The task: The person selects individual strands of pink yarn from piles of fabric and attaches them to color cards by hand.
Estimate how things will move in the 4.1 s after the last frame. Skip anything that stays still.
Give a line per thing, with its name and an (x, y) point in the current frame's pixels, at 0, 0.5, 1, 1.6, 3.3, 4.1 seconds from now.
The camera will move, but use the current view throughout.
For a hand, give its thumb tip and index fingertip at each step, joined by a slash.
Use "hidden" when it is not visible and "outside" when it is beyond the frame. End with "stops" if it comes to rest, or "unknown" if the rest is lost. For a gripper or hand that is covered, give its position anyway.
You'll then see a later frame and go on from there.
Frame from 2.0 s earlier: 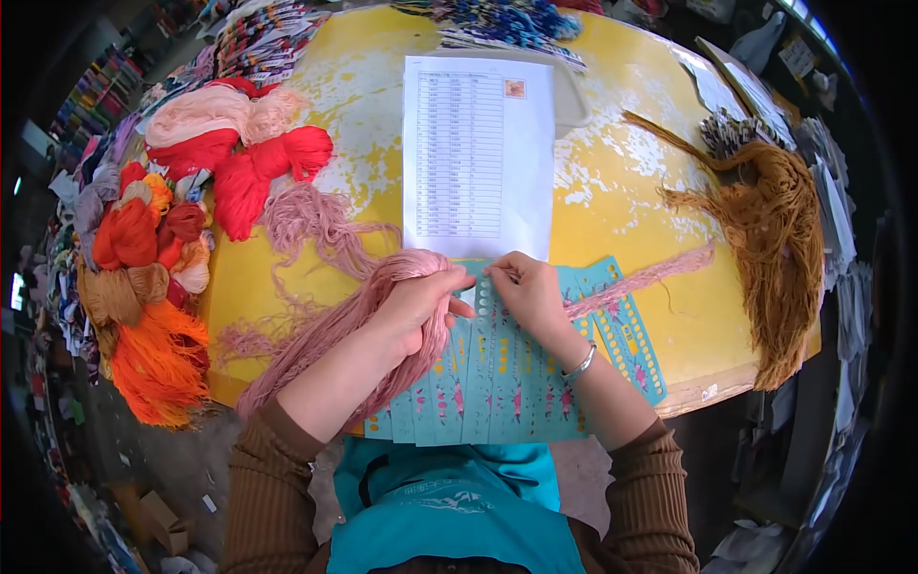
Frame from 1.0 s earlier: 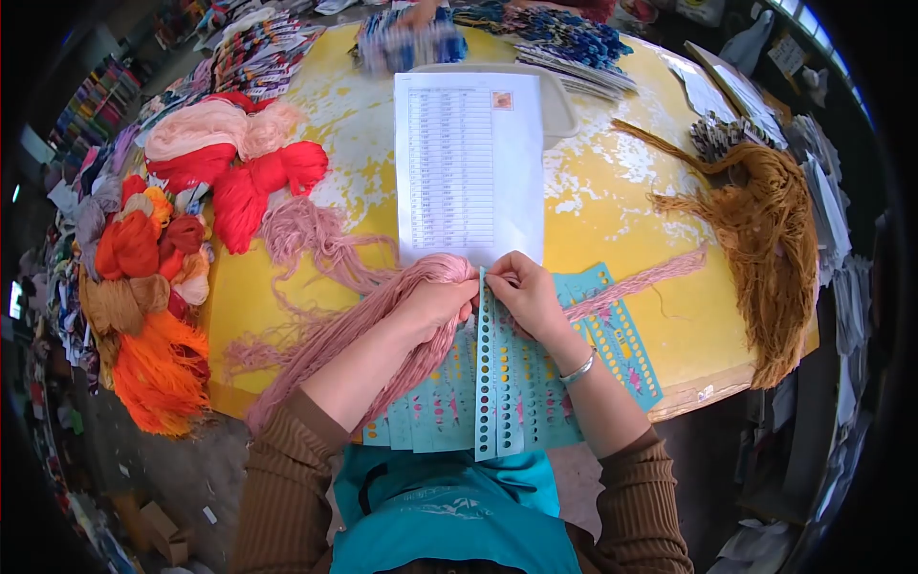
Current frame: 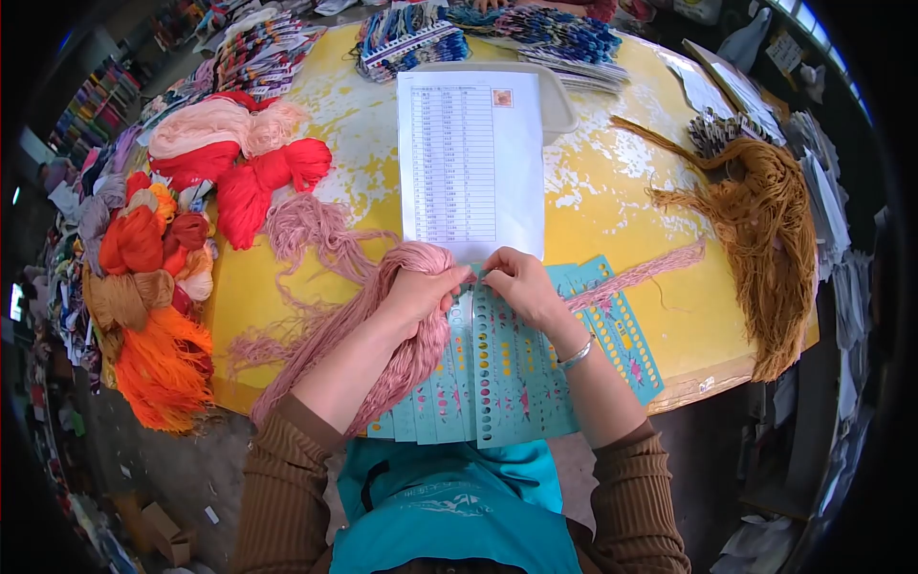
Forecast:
large pink yarn skein: (376, 306) (379, 310) (384, 311) (380, 310) (261, 465) (313, 461)
thin bunch of pink yarn strands: (620, 283) (618, 282) (608, 290) (360, 266) (329, 280) (329, 280)
teal punched color card: (499, 360) (497, 361) (492, 358) (488, 355) (465, 378) (465, 378)
left hand: (465, 267)/(462, 280) (482, 276)/(484, 290) (448, 256)/(444, 272) (463, 282)/(465, 278) (239, 437)/(272, 411) (330, 443)/(350, 429)
right hand: (491, 279)/(490, 276) (480, 266)/(490, 272) (488, 249)/(487, 279) (486, 264)/(487, 279) (352, 430)/(350, 422) (379, 439)/(376, 441)

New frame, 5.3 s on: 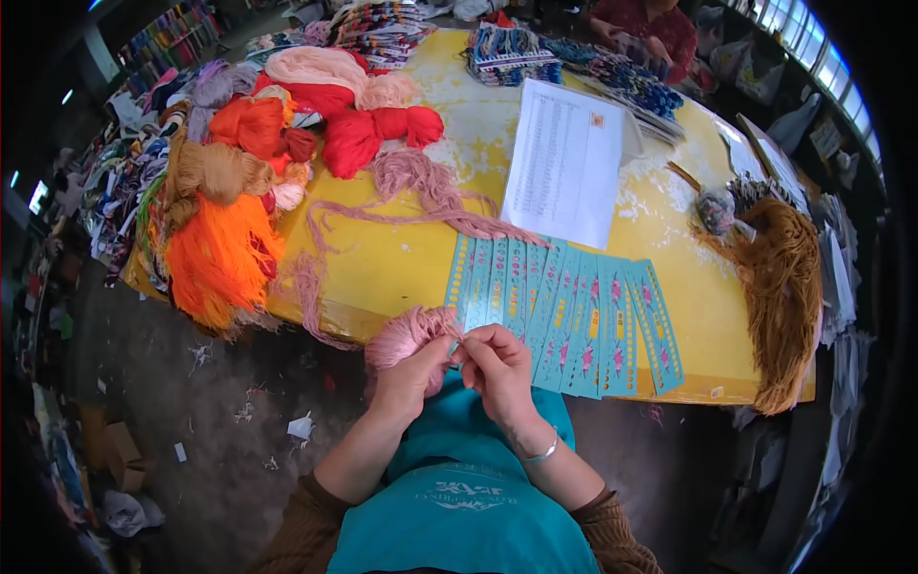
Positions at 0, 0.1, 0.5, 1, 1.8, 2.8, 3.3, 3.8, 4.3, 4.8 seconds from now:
large pink yarn skein: (406, 339) (407, 339) (407, 339) (417, 348) (431, 351) (417, 349) (416, 349) (313, 353) (231, 376) (318, 264)
thin bunch of pink yarn strands: hidden hidden hidden hidden hidden hidden hidden (400, 338) (681, 253) (686, 265)
left hand: (446, 337)/(449, 316) (447, 338)/(450, 316) (452, 333)/(451, 310) (413, 316)/(458, 303) (431, 315)/(474, 309) (429, 316)/(458, 319) (431, 320)/(464, 313) (242, 312)/(245, 324) (137, 357)/(140, 376) (286, 152)/(314, 138)
right hand: (473, 342)/(468, 344) (472, 341)/(468, 343) (465, 339)/(467, 339) (482, 327)/(469, 319) (458, 339)/(458, 339) (503, 330)/(499, 334) (454, 334)/(455, 333) (437, 313)/(436, 324) (847, 202)/(844, 202) (712, 210)/(712, 193)

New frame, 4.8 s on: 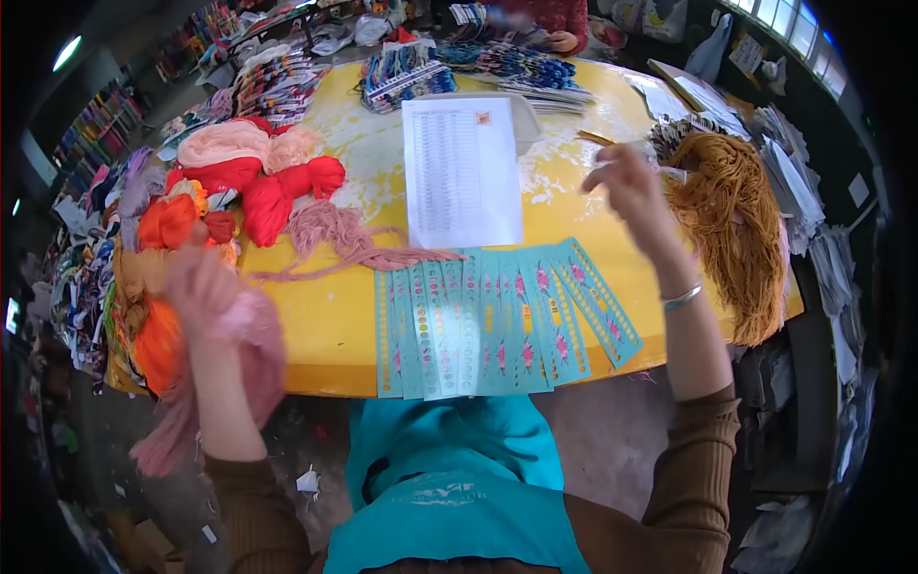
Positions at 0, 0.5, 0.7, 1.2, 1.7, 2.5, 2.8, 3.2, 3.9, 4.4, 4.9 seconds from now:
large pink yarn skein: (237, 344) (408, 264) (411, 263) (399, 273) (395, 273) (409, 279) (408, 279) (416, 274) (399, 280) stops
thin bunch of pink yarn strands: (601, 236) (608, 249) (609, 249) (611, 251) (599, 250) (609, 261) (614, 262) (616, 261) (602, 262) (602, 260) (597, 248)
left hand: (186, 260)/(202, 242) (488, 255)/(482, 257) (485, 257)/(477, 266) (478, 260)/(477, 269) (457, 234)/(463, 234) (488, 261)/(488, 256) (485, 259)/(485, 252) (491, 255)/(492, 264) (477, 245)/(480, 256) (462, 232)/(467, 220) (484, 254)/(489, 255)
right hand: (603, 175)/(599, 158) (491, 270)/(482, 226) (484, 274)/(480, 240) (482, 274)/(483, 251) (506, 240)/(504, 240) (498, 251)/(502, 251) (499, 252)/(503, 251) (500, 250)/(502, 245) (495, 256)/(494, 254) (500, 252)/(492, 238) (504, 259)/(487, 226)

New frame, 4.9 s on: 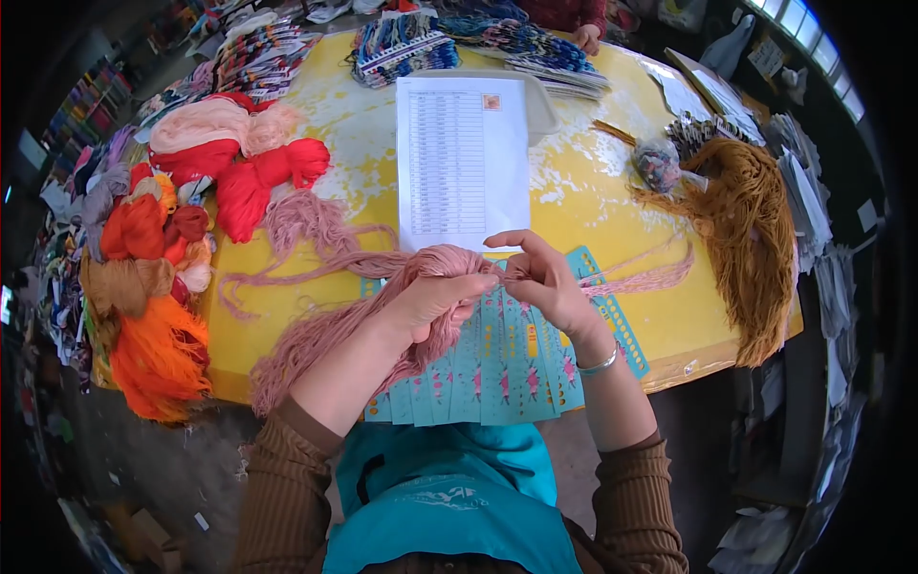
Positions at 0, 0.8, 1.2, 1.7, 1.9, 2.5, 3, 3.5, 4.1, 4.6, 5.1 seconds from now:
large pink yarn skein: (384, 301) (378, 310) (398, 307) (392, 304) (386, 315) (392, 299) (399, 294) (387, 305) (394, 300) (400, 299) (313, 306)
thin bunch of pink yarn strands: (624, 284) (558, 263) (558, 298) (596, 295) (595, 297) (593, 296) (602, 294) (595, 291) (595, 290) (592, 293) (410, 263)
left hand: (490, 280)/(495, 277) (449, 262)/(445, 271) (497, 289)/(497, 291) (482, 274)/(484, 276) (419, 229)/(437, 202) (474, 262)/(476, 268) (489, 266)/(491, 271) (458, 265)/(458, 271) (492, 261)/(493, 276) (496, 266)/(494, 271) (376, 245)/(383, 261)
right hand: (513, 289)/(495, 245) (632, 257)/(634, 269) (576, 280)/(578, 236) (497, 278)/(498, 269) (501, 260)/(501, 261) (498, 267)/(501, 266) (502, 264)/(505, 262) (492, 262)/(502, 267) (490, 258)/(501, 264) (501, 249)/(498, 265) (497, 248)/(498, 271)

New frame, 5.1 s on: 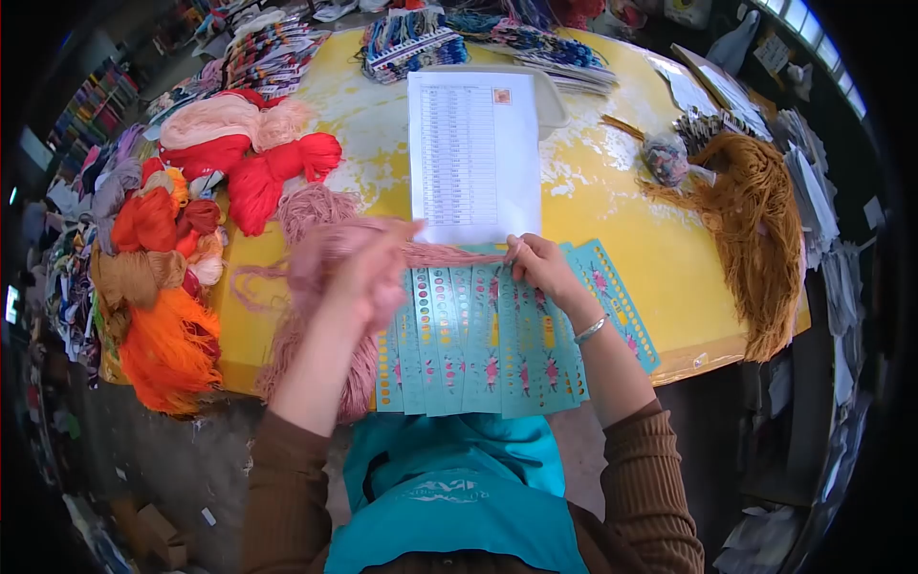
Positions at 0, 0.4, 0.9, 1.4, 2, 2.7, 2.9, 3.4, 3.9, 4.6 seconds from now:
large pink yarn skein: (327, 294) (375, 296) (266, 285) (262, 365) (286, 413) (215, 513) (261, 465) (289, 442) (303, 428) (306, 420)
thin bunch of pink yarn strands: (423, 254) (454, 262) (404, 247) (377, 250) (344, 260) stops
left hand: (390, 234)/(398, 250) (460, 257)/(457, 253) (241, 195)/(248, 191) (204, 312)/(257, 248) (312, 411)/(321, 354) (213, 495)/(215, 451) (272, 464)/(283, 463) (276, 421)/(308, 393) (316, 420)/(326, 389) (333, 415)/(323, 382)
right hand: (510, 238)/(510, 262) (516, 259)/(512, 260) (517, 259)/(512, 256) (468, 274)/(469, 258) (357, 398)/(353, 397) (297, 479)/(268, 476) (295, 442)/(275, 433) (335, 394)/(332, 393) (351, 413)/(350, 414) (361, 406)/(358, 409)

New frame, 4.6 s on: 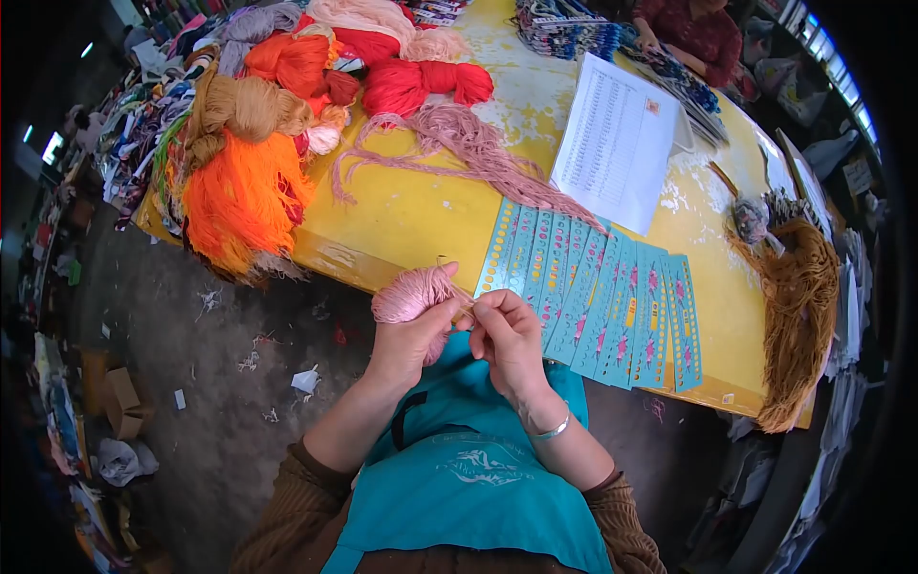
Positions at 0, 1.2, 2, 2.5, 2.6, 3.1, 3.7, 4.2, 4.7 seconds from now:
large pink yarn skein: (416, 301) (430, 315) (429, 312) (425, 307) (421, 307) (426, 313) (418, 308) (376, 305) (404, 293)
left hand: (455, 303)/(451, 269) (430, 284)/(475, 277) (443, 295)/(467, 283) (449, 305)/(459, 286) (438, 306)/(453, 292) (429, 289)/(470, 281) (435, 299)/(453, 283) (396, 301)/(411, 282) (445, 311)/(445, 299)
right hand: (482, 305)/(479, 308) (469, 307)/(464, 297) (469, 308)/(471, 308) (477, 305)/(476, 302) (484, 304)/(479, 300) (455, 311)/(454, 308) (467, 305)/(469, 305) (462, 310)/(463, 308) (458, 302)/(434, 298)

